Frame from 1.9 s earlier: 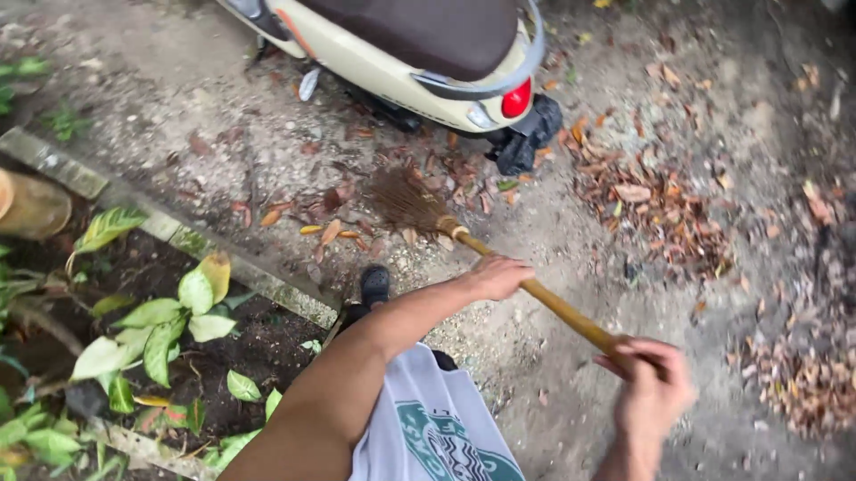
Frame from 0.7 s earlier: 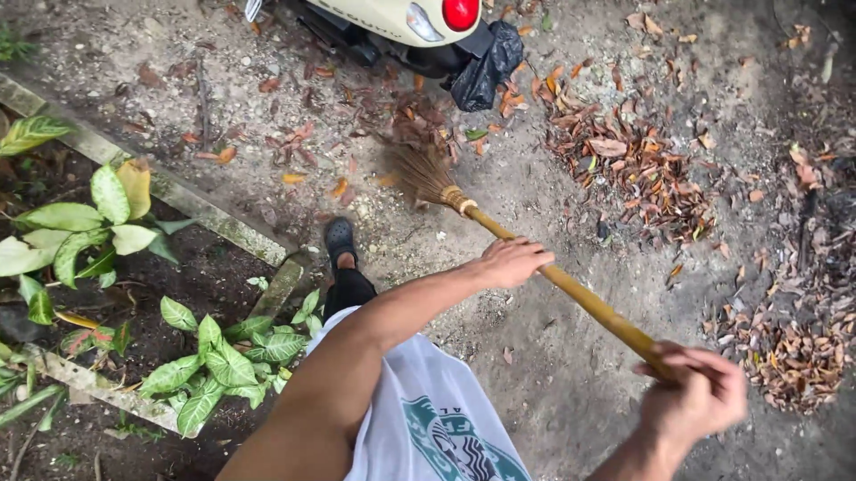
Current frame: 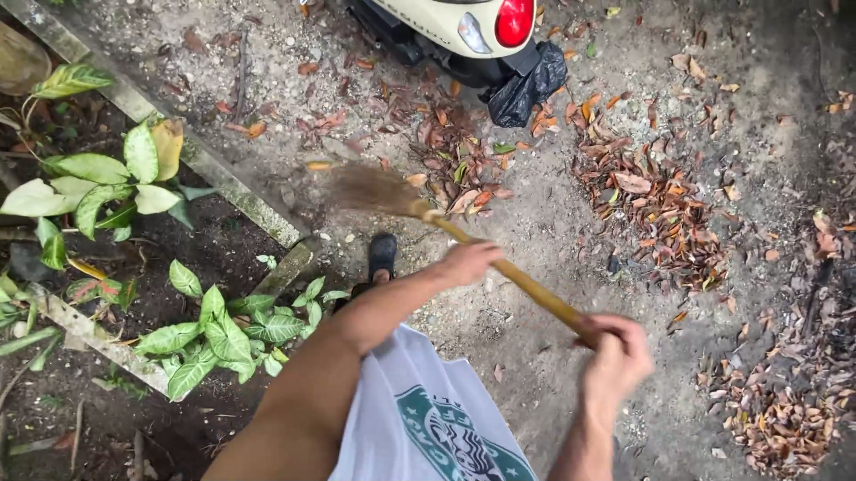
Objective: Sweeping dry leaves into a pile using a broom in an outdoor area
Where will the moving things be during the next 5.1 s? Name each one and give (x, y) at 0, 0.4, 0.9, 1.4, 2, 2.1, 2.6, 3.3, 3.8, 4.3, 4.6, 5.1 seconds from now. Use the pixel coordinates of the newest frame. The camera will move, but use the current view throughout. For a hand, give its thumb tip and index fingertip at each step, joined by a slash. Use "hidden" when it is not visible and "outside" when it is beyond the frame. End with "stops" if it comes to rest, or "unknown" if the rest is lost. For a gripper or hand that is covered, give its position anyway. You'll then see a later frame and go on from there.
stick broom with bamboo handle: (475, 246) (498, 216) (364, 140) (500, 188) (543, 235) (584, 252) (615, 306) (669, 321) (642, 365) (681, 353) (537, 295) (373, 80)
left hand: (486, 265)/(499, 268) (521, 243)/(543, 241) (390, 170)/(392, 160) (526, 218)/(539, 198) (542, 241)/(540, 240) (573, 267)/(583, 266) (602, 317)/(618, 322) (649, 337)/(672, 347) (623, 373)/(639, 381) (673, 381)/(682, 371) (533, 296)/(532, 283) (392, 84)/(392, 70)
right hand: (601, 328)/(594, 319) (740, 338)/(764, 326) (470, 166)/(455, 157) (745, 270)/(756, 260) (625, 326)/(611, 314) (664, 359)/(651, 346) (809, 458)/(832, 462) outside outside outside outside/(846, 419) (704, 157)/(702, 154)

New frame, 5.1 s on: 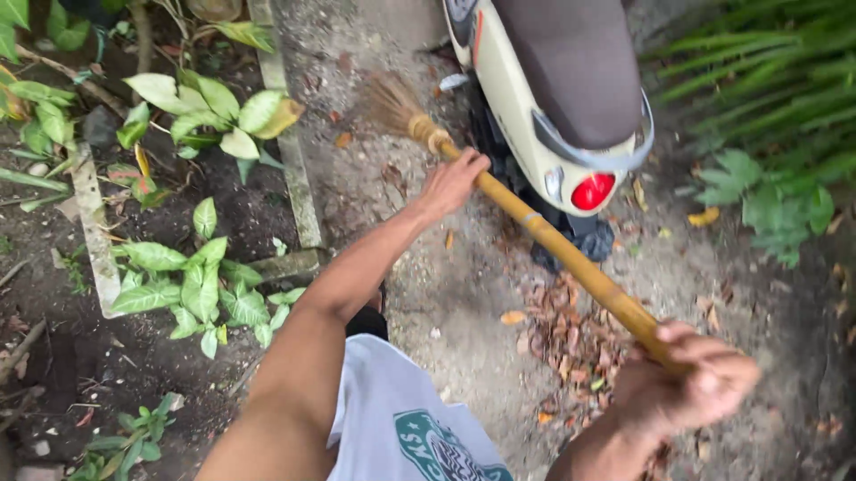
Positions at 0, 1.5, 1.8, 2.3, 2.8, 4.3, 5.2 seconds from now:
stick broom with bamboo handle: (471, 170) (423, 55) (411, 37) (456, 63) (462, 123) (561, 270) (541, 308)
left hand: (476, 181)/(483, 172) (456, 93)/(459, 79) (430, 78)/(442, 68) (487, 101)/(499, 91) (475, 150)/(489, 144) (565, 295)/(574, 289) (541, 332)/(547, 336)
right hand: (700, 377)/(698, 375) (595, 37)/(594, 69) (517, 32)/(518, 59) (659, 62)/(658, 65) (661, 110)/(653, 127) (687, 350)/(691, 368) (646, 442)/(636, 456)

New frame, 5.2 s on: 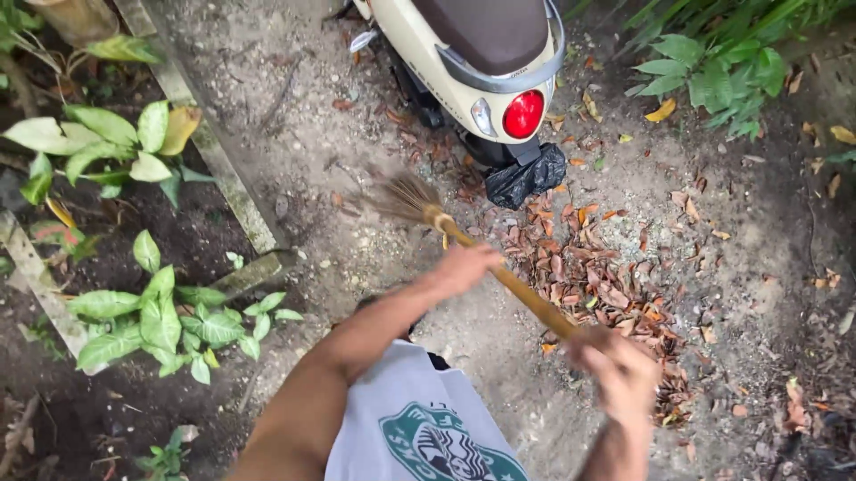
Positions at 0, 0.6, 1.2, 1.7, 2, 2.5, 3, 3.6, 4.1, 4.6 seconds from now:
stick broom with bamboo handle: (471, 246) (366, 208) (339, 131) (438, 213) (480, 285) (526, 366) (441, 365) (370, 176) (502, 290) (523, 351)
left hand: (487, 269)/(495, 272) (396, 249)/(407, 248) (297, 308)/(295, 294) (351, 271)/(357, 258) (400, 289)/(407, 280) (447, 338)/(457, 338) (459, 408)/(463, 399) (374, 251)/(384, 241) (454, 294)/(459, 293) (538, 380)/(553, 376)
right hand: (581, 347)/(575, 363) (449, 343)/(446, 309) (371, 214)/(377, 201) (455, 329)/(463, 314) (474, 411)/(486, 394) outside outside/(544, 479) (425, 275)/(423, 259) (548, 440)/(550, 413) outside

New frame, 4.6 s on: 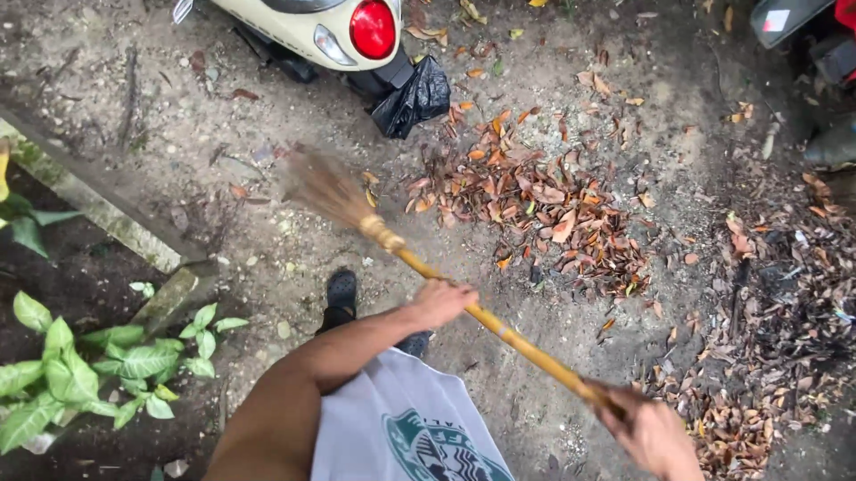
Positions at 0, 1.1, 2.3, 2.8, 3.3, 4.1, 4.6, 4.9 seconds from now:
stick broom with bamboo handle: (436, 279) (427, 262) (496, 294) (631, 277) (585, 239) (533, 329) (560, 330) (483, 268)
left hand: (462, 302)/(476, 293) (440, 282)/(460, 267) (490, 307)/(496, 285) (603, 293)/(610, 285) (620, 248)/(612, 239) (505, 295)/(488, 292) (520, 277)/(513, 276) (457, 222)/(448, 215)

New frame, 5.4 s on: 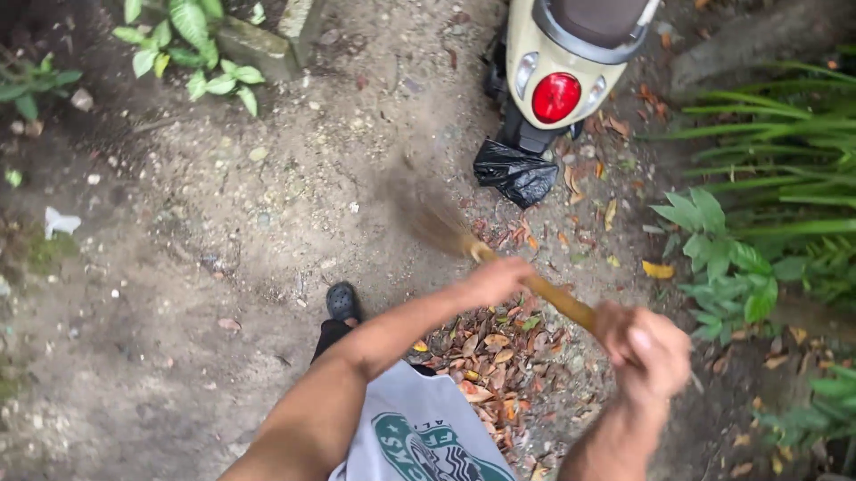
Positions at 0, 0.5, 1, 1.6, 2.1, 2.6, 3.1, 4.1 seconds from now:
stick broom with bamboo handle: (511, 270) (506, 252) (491, 290) (524, 307) (633, 440) (663, 393) (707, 236) (825, 185)
left hand: (524, 293)/(532, 285) (513, 280)/(537, 281) (490, 312)/(490, 318) (509, 314)/(510, 315) (604, 453)/(613, 465) (656, 422)/(671, 428) (653, 265)/(658, 263) (756, 209)/(760, 204)
right hand: (634, 342)/(626, 366) (758, 426)/(720, 423) (588, 413)/(572, 422) (652, 457)/(638, 458) outside outside outside outside

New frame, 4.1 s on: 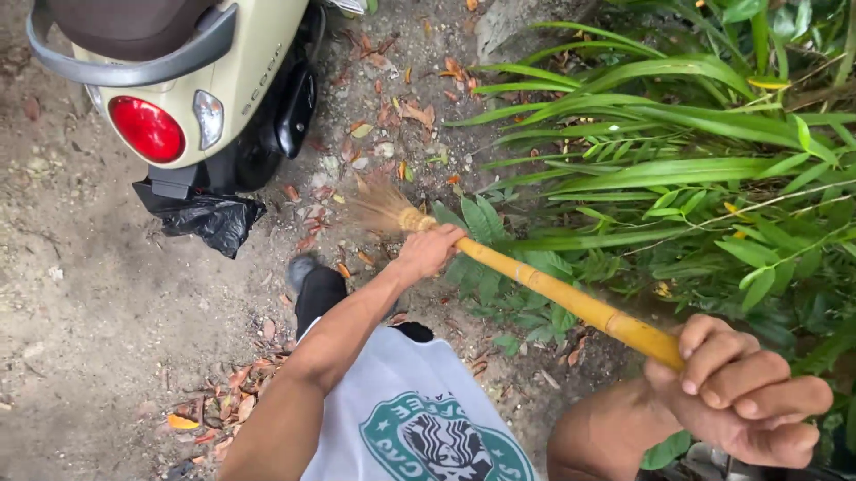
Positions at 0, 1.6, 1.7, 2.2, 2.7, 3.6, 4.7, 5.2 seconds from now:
stick broom with bamboo handle: (449, 238) outside outside outside (551, 14) (588, 50) (480, 76) (536, 121)
left hand: (456, 244)/(464, 235) outside outside (512, 35)/(512, 18) (532, 58)/(542, 47) (580, 103)/(580, 92) (469, 104)/(472, 83) (524, 129)/(523, 115)
right hand: (804, 429)/(747, 406) outside outside outside (656, 16)/(638, 48) outside/(845, 70) (619, 100)/(619, 115) outside

